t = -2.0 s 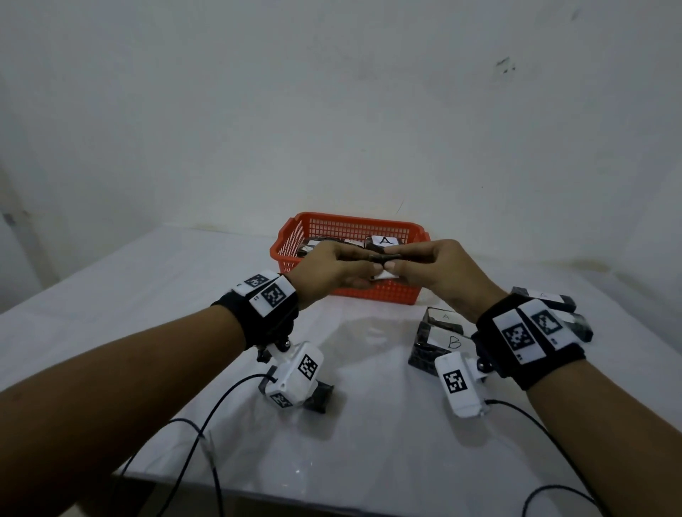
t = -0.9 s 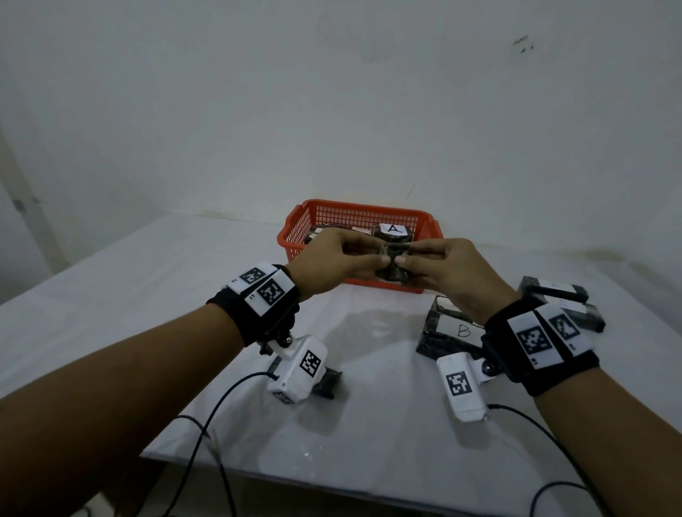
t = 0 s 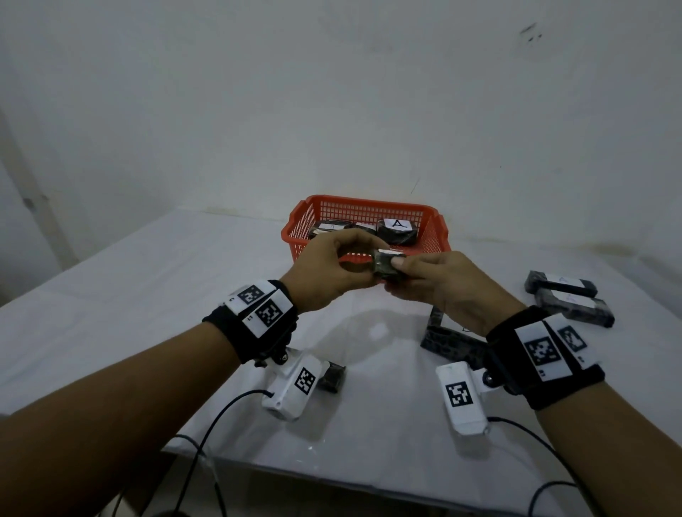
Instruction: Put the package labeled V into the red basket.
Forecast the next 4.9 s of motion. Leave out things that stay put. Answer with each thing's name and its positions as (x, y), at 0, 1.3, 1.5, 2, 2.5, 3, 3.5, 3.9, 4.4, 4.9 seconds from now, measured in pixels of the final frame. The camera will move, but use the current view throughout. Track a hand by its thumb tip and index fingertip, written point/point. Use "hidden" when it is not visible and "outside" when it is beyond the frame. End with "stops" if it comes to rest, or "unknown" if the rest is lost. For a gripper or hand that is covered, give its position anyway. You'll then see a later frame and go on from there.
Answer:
small dark package with white V label: (388, 263) (382, 280) (377, 288) (371, 282) (378, 279) (380, 282) (382, 275) (381, 279) (379, 279) (375, 267)
left hand: (378, 278)/(380, 247) (379, 283)/(373, 254) (367, 283)/(370, 268) (362, 281)/(366, 262) (369, 277)/(368, 260) (369, 286)/(373, 267) (372, 282)/(372, 258) (376, 291)/(376, 261) (372, 290)/(374, 263) (387, 282)/(371, 247)
right hand: (396, 260)/(387, 263) (388, 281)/(383, 269) (383, 285)/(380, 273) (379, 287)/(378, 264) (387, 285)/(386, 269) (389, 290)/(389, 270) (393, 287)/(395, 264) (395, 277)/(391, 267) (388, 294)/(391, 264) (383, 263)/(384, 267)

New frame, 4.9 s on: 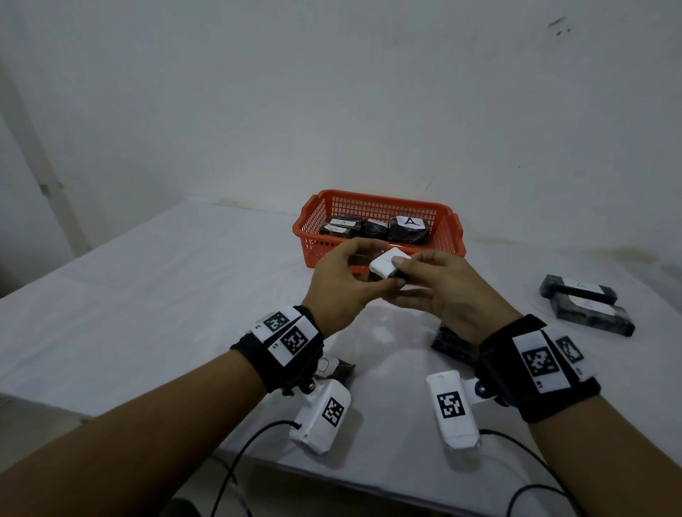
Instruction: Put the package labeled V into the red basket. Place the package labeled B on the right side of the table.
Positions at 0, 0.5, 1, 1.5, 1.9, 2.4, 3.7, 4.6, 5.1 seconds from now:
small dark package with white V label: (389, 264) (361, 230) (349, 220) (330, 230) (328, 238) (324, 237) (341, 229) stops
large dark package labeled B: (455, 344) (455, 344) (455, 344) (455, 344) hidden hidden (480, 336) (491, 298) (470, 289)
left hand: (401, 281)/(385, 244) (378, 241)/(359, 222) (361, 247)/(346, 212) (323, 211)/(311, 218) (316, 217)/(305, 216) (320, 219)/(305, 216) (471, 351)/(467, 300) (472, 310)/(467, 277) (451, 297)/(452, 271)
right hand: (397, 261)/(397, 264) (369, 237)/(368, 231) (350, 238)/(351, 227) (337, 238)/(338, 228) (333, 234)/(336, 233) (329, 242)/(331, 232) (485, 364)/(511, 292) (496, 313)/(506, 282) (478, 306)/(491, 273)

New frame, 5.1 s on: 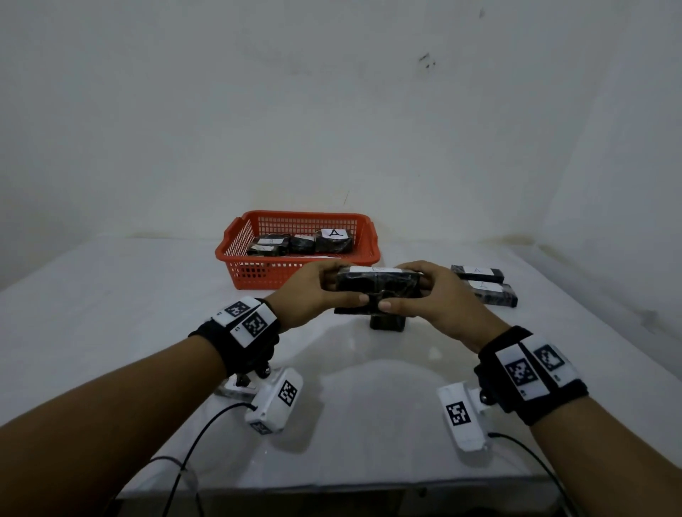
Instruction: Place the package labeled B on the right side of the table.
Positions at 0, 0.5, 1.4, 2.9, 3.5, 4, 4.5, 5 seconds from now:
large dark package labeled B: (377, 290) (364, 280) (366, 288) (363, 290) (357, 292) (358, 290) (357, 293) (358, 287)
left hand: (362, 299)/(362, 276) (347, 286)/(349, 261) (351, 279)/(352, 280) (344, 288)/(349, 272) (344, 308)/(345, 270) (343, 285)/(345, 275) (338, 298)/(341, 278) (328, 304)/(342, 269)
right hand: (384, 304)/(392, 274) (369, 296)/(376, 263) (373, 284)/(370, 273) (376, 289)/(371, 280) (374, 268)/(360, 281) (368, 276)/(361, 278) (369, 293)/(363, 274) (378, 281)/(368, 269)

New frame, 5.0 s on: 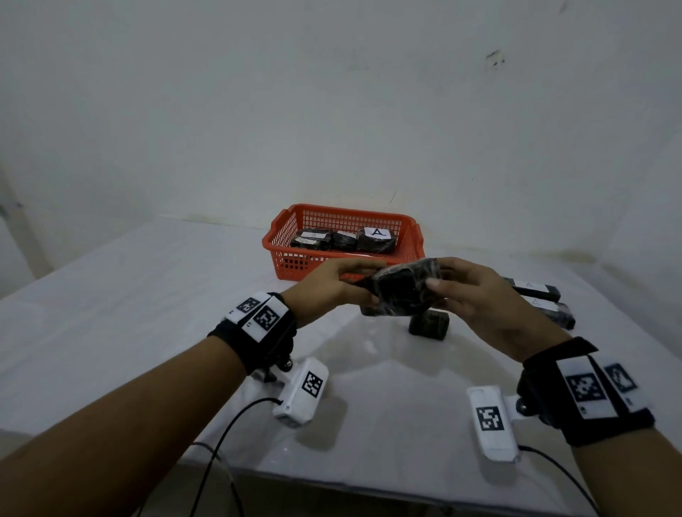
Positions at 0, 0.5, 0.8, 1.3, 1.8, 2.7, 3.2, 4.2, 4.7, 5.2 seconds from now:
large dark package labeled B: (402, 288) (412, 287) (409, 289) (407, 292) (406, 290) (411, 290) (411, 300) (414, 289) (431, 288) (542, 308)
left hand: (373, 301)/(389, 267) (396, 274)/(402, 274) (401, 288)/(400, 282) (405, 290)/(410, 284) (406, 316)/(399, 248) (402, 286)/(406, 284) (403, 309)/(392, 269) (399, 248)/(411, 265) (418, 269)/(422, 272) (534, 282)/(513, 296)
right hand: (427, 283)/(417, 270) (416, 281)/(401, 272) (417, 279)/(398, 276) (409, 295)/(398, 273) (416, 279)/(410, 274) (417, 281)/(399, 279) (416, 318)/(412, 272) (428, 311)/(432, 278) (456, 291)/(446, 294) (576, 310)/(566, 314)

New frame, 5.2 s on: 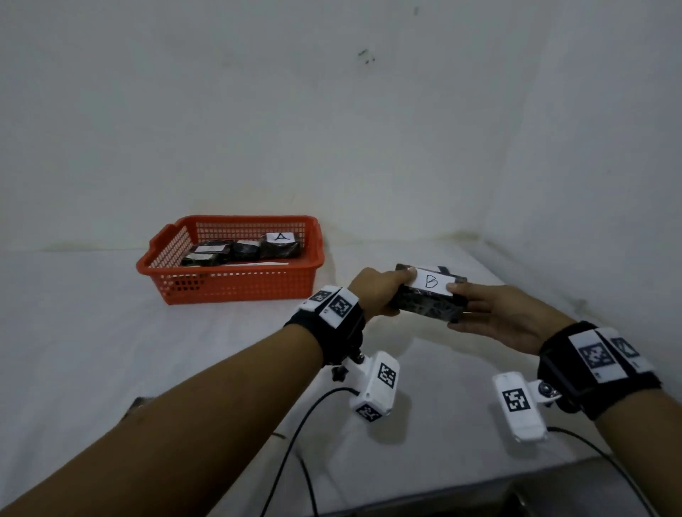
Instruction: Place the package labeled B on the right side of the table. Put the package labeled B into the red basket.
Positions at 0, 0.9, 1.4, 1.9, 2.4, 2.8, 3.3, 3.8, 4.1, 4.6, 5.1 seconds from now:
large dark package labeled B: (429, 292) (494, 271) (492, 279) (478, 276) stops
slim dark package with red B label: (139, 405) (139, 405) (139, 405) (139, 405) (139, 405) (139, 405) (117, 440) (128, 399) (117, 355) (149, 328) (155, 323)
right hand: (451, 291)/(445, 295) (507, 263)/(510, 269) (500, 269)/(505, 277) (513, 250)/(525, 246) (386, 255)/(408, 222) (239, 312)/(255, 276) (168, 435)/(189, 374) (194, 399)/(195, 367) (188, 351)/(191, 328) (205, 323)/(210, 306) (214, 320)/(215, 295)

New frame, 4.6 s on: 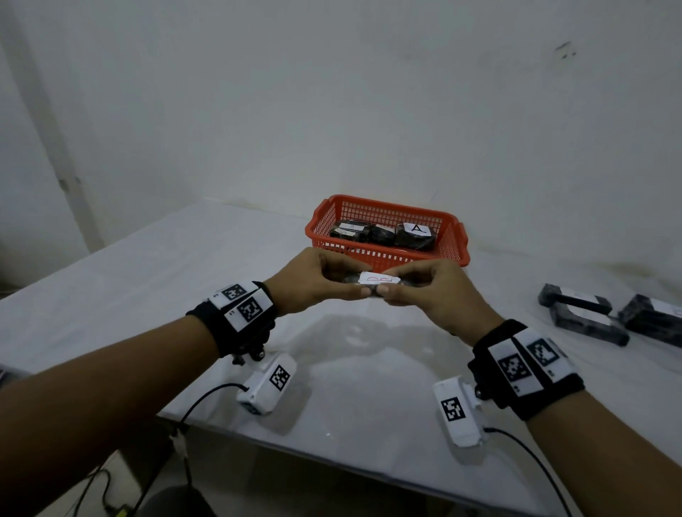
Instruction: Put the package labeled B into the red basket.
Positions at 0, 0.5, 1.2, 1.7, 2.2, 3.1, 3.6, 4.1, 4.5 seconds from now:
slim dark package with red B label: (378, 280) (385, 277) (398, 289) (399, 293) (397, 288) (401, 291) (408, 303) (408, 297) (406, 290)
left hand: (364, 291)/(371, 272) (370, 288)/(378, 262) (379, 285)/(384, 275) (380, 288)/(386, 278) (386, 293)/(391, 272) (385, 304)/(391, 270) (387, 295)/(392, 282) (383, 305)/(390, 286) (391, 309)/(389, 290)
right hand: (380, 289)/(382, 276) (392, 288)/(390, 267) (411, 287)/(406, 276) (409, 297)/(407, 282) (420, 286)/(410, 283) (415, 300)/(413, 279) (417, 301)/(414, 291) (417, 297)/(418, 282) (425, 283)/(404, 277)

